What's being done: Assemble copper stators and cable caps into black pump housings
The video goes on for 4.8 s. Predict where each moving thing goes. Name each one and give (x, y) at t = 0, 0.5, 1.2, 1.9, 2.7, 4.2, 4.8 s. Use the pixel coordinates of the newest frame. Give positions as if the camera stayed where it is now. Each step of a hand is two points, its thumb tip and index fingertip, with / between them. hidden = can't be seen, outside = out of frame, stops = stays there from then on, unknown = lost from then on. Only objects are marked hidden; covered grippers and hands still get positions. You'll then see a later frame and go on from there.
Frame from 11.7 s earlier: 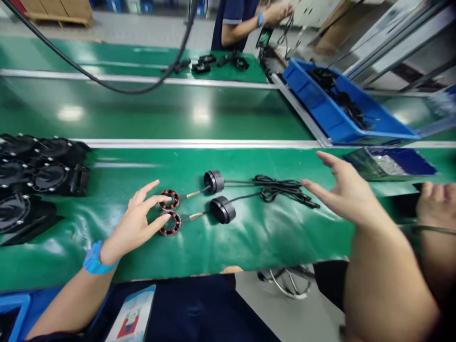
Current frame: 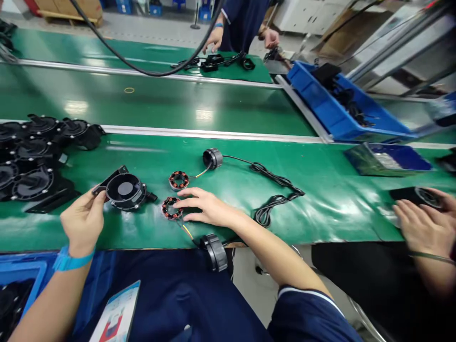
copper-wound stator ring: (172, 208) (169, 201) (170, 208) (183, 215) (184, 220) (152, 193) (180, 220)
black ribbed cap with cable: (214, 253) (180, 253) (175, 249) (170, 291) (165, 282) (164, 240) (217, 188)
black pump housing with bracket: (125, 190) (172, 206) (176, 209) (186, 212) (183, 211) (160, 182) (178, 213)
left hand: (106, 195)/(101, 187) (150, 207)/(151, 197) (151, 209)/(154, 198) (181, 288)/(148, 196) (193, 257)/(161, 188) (168, 199)/(138, 194) (186, 230)/(177, 219)
right hand: (183, 218)/(175, 209) (170, 221)/(172, 212) (169, 226)/(178, 193) (169, 229)/(186, 193) (173, 229)/(182, 203) (172, 267)/(147, 266) (200, 205)/(212, 171)

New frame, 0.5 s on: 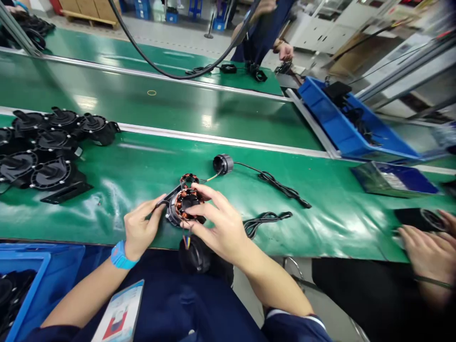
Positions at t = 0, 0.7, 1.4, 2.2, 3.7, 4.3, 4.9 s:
copper-wound stator ring: (188, 202) (187, 209) (200, 217) (201, 222) (176, 193) (193, 221) (189, 222)
black ribbed cap with cable: (194, 255) (188, 250) (183, 291) (177, 280) (177, 241) (230, 191) (204, 203)
black pump housing with bracket: (178, 207) (182, 211) (193, 214) (190, 213) (171, 182) (184, 215) (183, 221)
left hand: (163, 206)/(166, 196) (164, 208)/(168, 197) (198, 289)/(169, 195) (208, 260)/(182, 188) (189, 200)/(168, 193) (198, 232)/(190, 221) (188, 242)/(187, 235)
right hand: (188, 221)/(190, 213) (184, 227)/(195, 195) (183, 230)/(205, 195) (187, 230)/(199, 205) (187, 267)/(159, 264) (218, 209)/(234, 177) (202, 222)/(205, 182)

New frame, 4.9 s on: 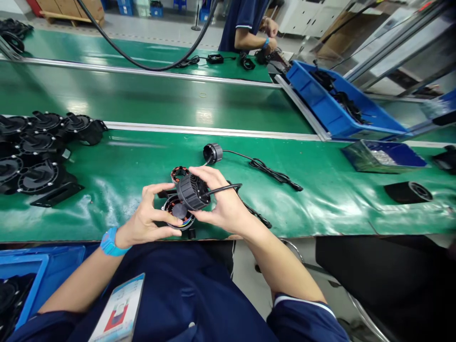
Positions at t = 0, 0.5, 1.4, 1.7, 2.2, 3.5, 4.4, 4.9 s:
copper-wound stator ring: (180, 174) (180, 174) (180, 174) (180, 174) (180, 174) (180, 174) (183, 176) (164, 183)
black ribbed cap with cable: (193, 192) (179, 201) (185, 213) (189, 218) (191, 219) (346, 150) (345, 143) (345, 143)
black ribbed cap with cable: (212, 153) (212, 153) (212, 153) (212, 153) (212, 153) (212, 153) (211, 150) (207, 219)
black pump housing with bracket: (178, 215) (177, 215) (188, 216) (191, 221) (190, 226) (321, 157) (321, 153) (321, 153)
left hand: (178, 230)/(178, 224) (168, 220)/(173, 218) (191, 227)/(185, 192) (192, 229)/(185, 202) (189, 256)/(187, 186) (190, 203)/(185, 191) (188, 190)/(189, 179) (165, 191)/(171, 195)
right hand: (190, 209)/(187, 169) (187, 231)/(171, 177) (183, 237)/(183, 176) (181, 241)/(186, 183) (184, 243)/(199, 213) (329, 159)/(359, 150) (205, 176)/(203, 155) (193, 205)/(187, 200)

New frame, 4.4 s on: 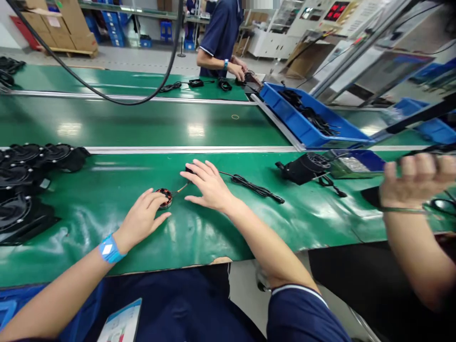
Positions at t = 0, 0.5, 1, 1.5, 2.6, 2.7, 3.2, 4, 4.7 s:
copper-wound stator ring: (164, 199) (146, 207) (145, 209) (142, 208) (157, 223) (155, 223) (148, 222) (138, 204) (152, 230)
black ribbed cap with cable: (191, 171) (187, 244) (180, 246) (180, 246) (168, 265) (166, 265) (165, 265) (150, 242) (193, 204)
black pump housing with bracket: (18, 216) (18, 216) (13, 214) (37, 249) (149, 223) (147, 223) (144, 221) (137, 204) (151, 232)
left hand: (169, 213)/(169, 202) (145, 216)/(152, 219) (45, 215)/(3, 191) (17, 254)/outside (167, 241)/(127, 212) (167, 240)/(126, 210) (166, 236)/(124, 205) (159, 206)/(121, 197) (164, 233)/(147, 225)
right hand: (187, 197)/(183, 177) (172, 231)/(168, 224) (162, 219)/(159, 209) (153, 215)/(142, 207) (147, 238)/(157, 207) (148, 238)/(156, 207) (145, 249)/(153, 210) (151, 301)/(140, 295) (159, 224)/(187, 187)

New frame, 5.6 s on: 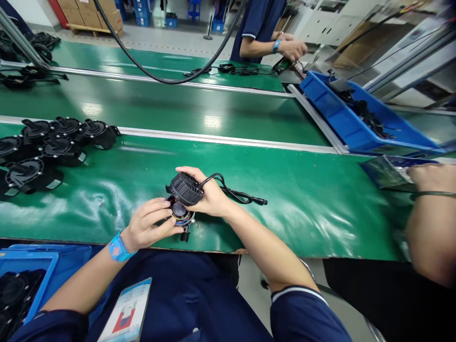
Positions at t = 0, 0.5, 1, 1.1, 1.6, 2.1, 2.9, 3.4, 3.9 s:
black ribbed cap with cable: (187, 189) (188, 193) (180, 206) (183, 206) (186, 211) (182, 207) (219, 196) (337, 171) (354, 165)
black pump housing with bracket: (180, 216) (180, 217) (177, 220) (178, 220) (193, 217) (190, 212) (222, 204) (331, 179) (347, 173)
left hand: (178, 224)/(177, 225) (174, 224)/(174, 214) (170, 221)/(166, 221) (167, 221)/(165, 218) (194, 224)/(200, 183) (191, 221)/(191, 190) (221, 212)/(219, 189) (331, 186)/(342, 162) (347, 180)/(356, 154)
right hand: (181, 207)/(177, 171) (181, 208)/(185, 175) (185, 231)/(170, 187) (185, 231)/(168, 188) (187, 244)/(178, 188) (209, 198)/(210, 183) (247, 211)/(245, 191) (340, 194)/(345, 187) (357, 194)/(368, 190)

